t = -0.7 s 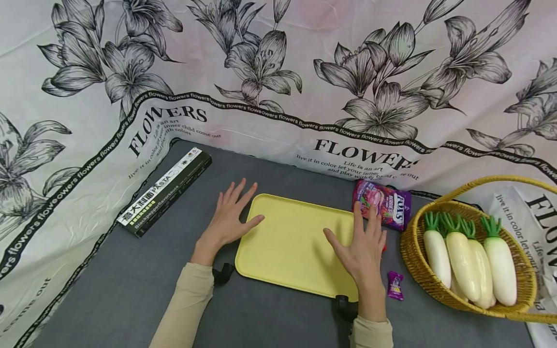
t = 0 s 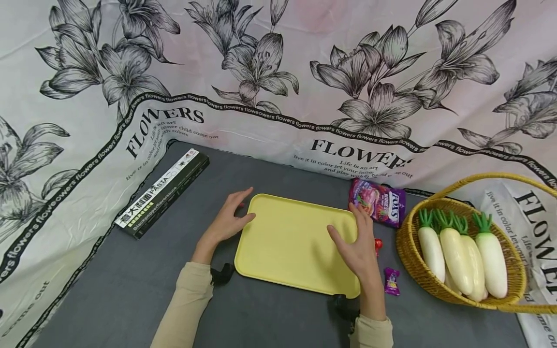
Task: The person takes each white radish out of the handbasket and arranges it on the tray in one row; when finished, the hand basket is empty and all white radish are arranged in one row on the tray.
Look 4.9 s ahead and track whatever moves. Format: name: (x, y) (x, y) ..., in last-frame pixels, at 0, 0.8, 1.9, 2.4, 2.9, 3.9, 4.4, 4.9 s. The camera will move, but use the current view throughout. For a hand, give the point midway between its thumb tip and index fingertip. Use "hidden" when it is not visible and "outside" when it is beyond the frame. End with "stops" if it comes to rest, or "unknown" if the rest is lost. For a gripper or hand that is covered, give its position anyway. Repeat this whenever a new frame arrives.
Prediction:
cream-white radish with green top: (456, 258) (456, 258) (453, 245) (451, 246) (444, 237) (358, 226) (324, 225) (298, 230)
right hand: (343, 215) (412, 212) (458, 249) (457, 237) (450, 229) (370, 217) (336, 217) (308, 219)

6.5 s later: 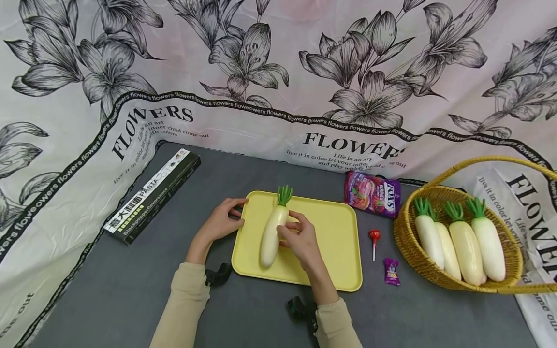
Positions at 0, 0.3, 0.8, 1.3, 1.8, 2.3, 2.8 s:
cream-white radish with green top: (273, 234) (269, 235) (258, 237) (256, 235) stops
right hand: (286, 218) (282, 218) (271, 220) (270, 220) (261, 222) (275, 217) (321, 199)

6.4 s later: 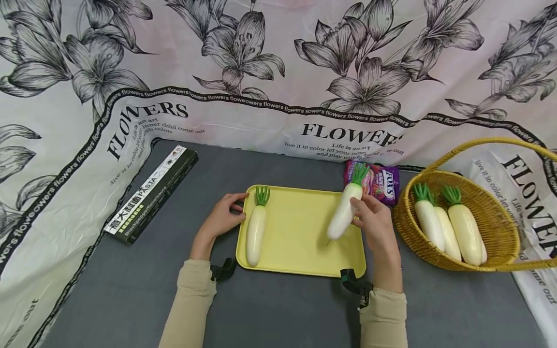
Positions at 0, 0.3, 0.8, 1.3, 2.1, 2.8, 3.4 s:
white radish with green top: (345, 210) (317, 216) (286, 227) (275, 232) stops
right hand: (357, 195) (328, 199) (295, 207) (283, 213) (280, 215) (287, 213) (317, 201)

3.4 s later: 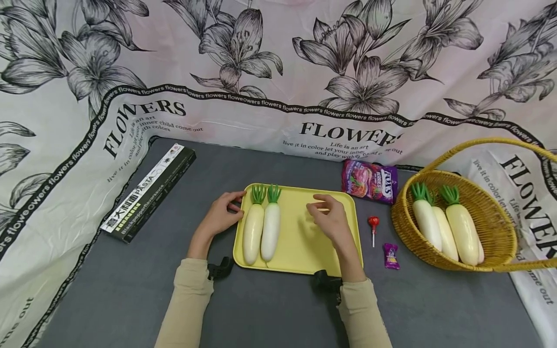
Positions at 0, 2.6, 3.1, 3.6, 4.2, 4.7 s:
plump cream-white radish with green top: (463, 232) hidden (450, 213) (422, 213) (393, 216) (379, 213)

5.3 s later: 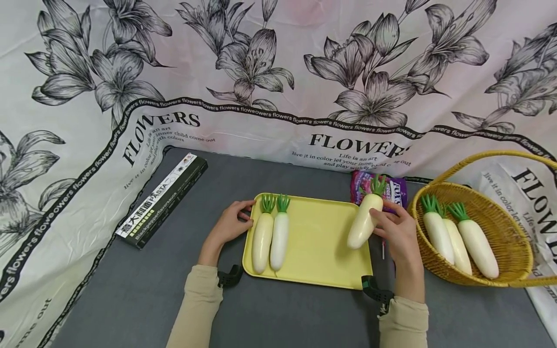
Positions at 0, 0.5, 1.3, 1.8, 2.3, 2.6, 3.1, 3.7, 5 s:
plump cream-white radish with green top: (364, 219) (337, 223) (307, 232) (300, 235) (297, 238) (297, 238) (297, 238) (293, 242) (293, 243)
right hand: (379, 204) (350, 205) (318, 212) (309, 216) (306, 217) (306, 219) (305, 220) (303, 223) (335, 210)

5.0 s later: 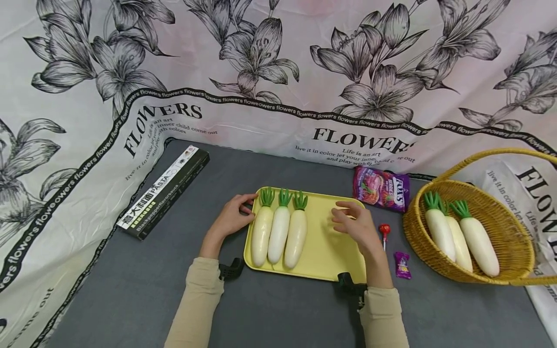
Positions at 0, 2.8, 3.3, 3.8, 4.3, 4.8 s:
white radish with green top: (479, 245) hidden hidden (456, 216) (435, 215) (396, 219)

